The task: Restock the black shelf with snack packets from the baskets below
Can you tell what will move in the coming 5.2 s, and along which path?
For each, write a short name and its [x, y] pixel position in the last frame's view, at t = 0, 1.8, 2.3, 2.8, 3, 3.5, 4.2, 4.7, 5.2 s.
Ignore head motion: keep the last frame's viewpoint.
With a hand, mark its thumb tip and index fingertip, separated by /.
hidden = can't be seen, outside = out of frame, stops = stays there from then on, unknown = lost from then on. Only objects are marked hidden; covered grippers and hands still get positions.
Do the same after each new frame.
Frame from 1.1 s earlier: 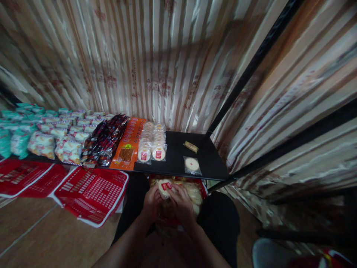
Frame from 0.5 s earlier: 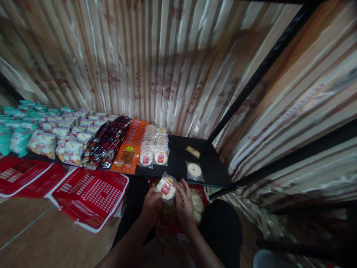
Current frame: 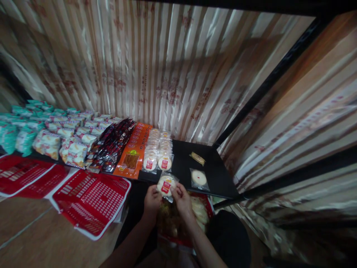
round rice cracker packet with red label: [166, 186] [165, 167] stops
round rice cracker packet with red label: hidden hidden hidden hidden hidden [173, 204] [173, 192] [166, 187] [161, 187]
left hand: [162, 193]/[159, 187] [162, 203]/[168, 196] [166, 190]/[166, 193] [163, 193]/[166, 193] [164, 197]/[168, 196] [168, 202]/[169, 200] [168, 195]/[165, 193] [164, 193]/[161, 189] [153, 187]/[156, 180]
right hand: [171, 188]/[173, 184] [178, 198]/[174, 193] [170, 186]/[171, 191] unknown

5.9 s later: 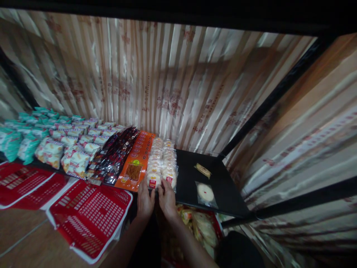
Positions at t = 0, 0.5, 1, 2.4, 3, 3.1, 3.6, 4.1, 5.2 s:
left hand: [152, 187]/[147, 176] [152, 186]/[147, 175] [154, 183]/[148, 172] [155, 170]/[149, 161] [158, 169]/[152, 160] [157, 170]/[151, 161] [148, 146]/[152, 148] [153, 142]/[157, 145] [185, 240]/[189, 231]
right hand: [160, 185]/[159, 179] [163, 190]/[161, 180] [168, 183]/[171, 171] [176, 164]/[180, 160] [179, 157]/[177, 154] [181, 159]/[179, 156] [182, 158]/[180, 156] [181, 153]/[177, 151] [202, 224]/[200, 219]

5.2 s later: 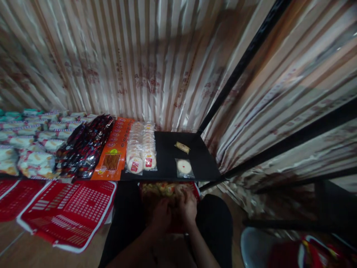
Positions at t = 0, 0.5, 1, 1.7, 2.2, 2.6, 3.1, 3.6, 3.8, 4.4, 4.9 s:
round rice cracker packet with red label: hidden hidden [163, 196] [155, 186] [154, 171] [150, 165] stops
left hand: [167, 209]/[171, 201] [172, 215]/[175, 210] [160, 200]/[159, 192] [148, 190]/[149, 183] [139, 172]/[137, 163] [135, 168]/[133, 161] [135, 169]/[132, 161] [137, 174]/[132, 164] [146, 188]/[147, 179] [175, 215]/[172, 200] [166, 203]/[169, 200]
right hand: [182, 193]/[181, 189] [180, 195]/[178, 189] [168, 194]/[163, 191] [159, 190]/[158, 188] [159, 173]/[157, 172] [156, 167]/[154, 167] [154, 168]/[159, 160] [157, 171]/[160, 163] [167, 184]/[165, 181] [180, 199]/[180, 192] [170, 200]/[167, 193]

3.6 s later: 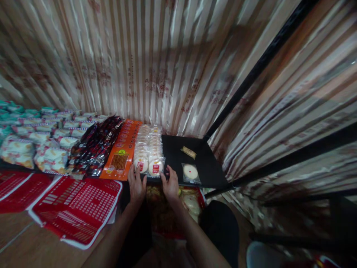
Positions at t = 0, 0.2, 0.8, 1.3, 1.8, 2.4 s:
round rice cracker packet with red label: hidden hidden hidden [173, 203] [164, 201] [148, 181]
left hand: [145, 176]/[140, 166] [153, 191]/[154, 182] [179, 221]/[177, 206] [171, 208]/[173, 205] [162, 206]/[162, 200] [145, 184]/[139, 175]
right hand: [164, 174]/[167, 167] [174, 188]/[171, 185] [185, 205]/[185, 198] [175, 205]/[172, 198] [170, 200]/[165, 201] [154, 182]/[152, 177]

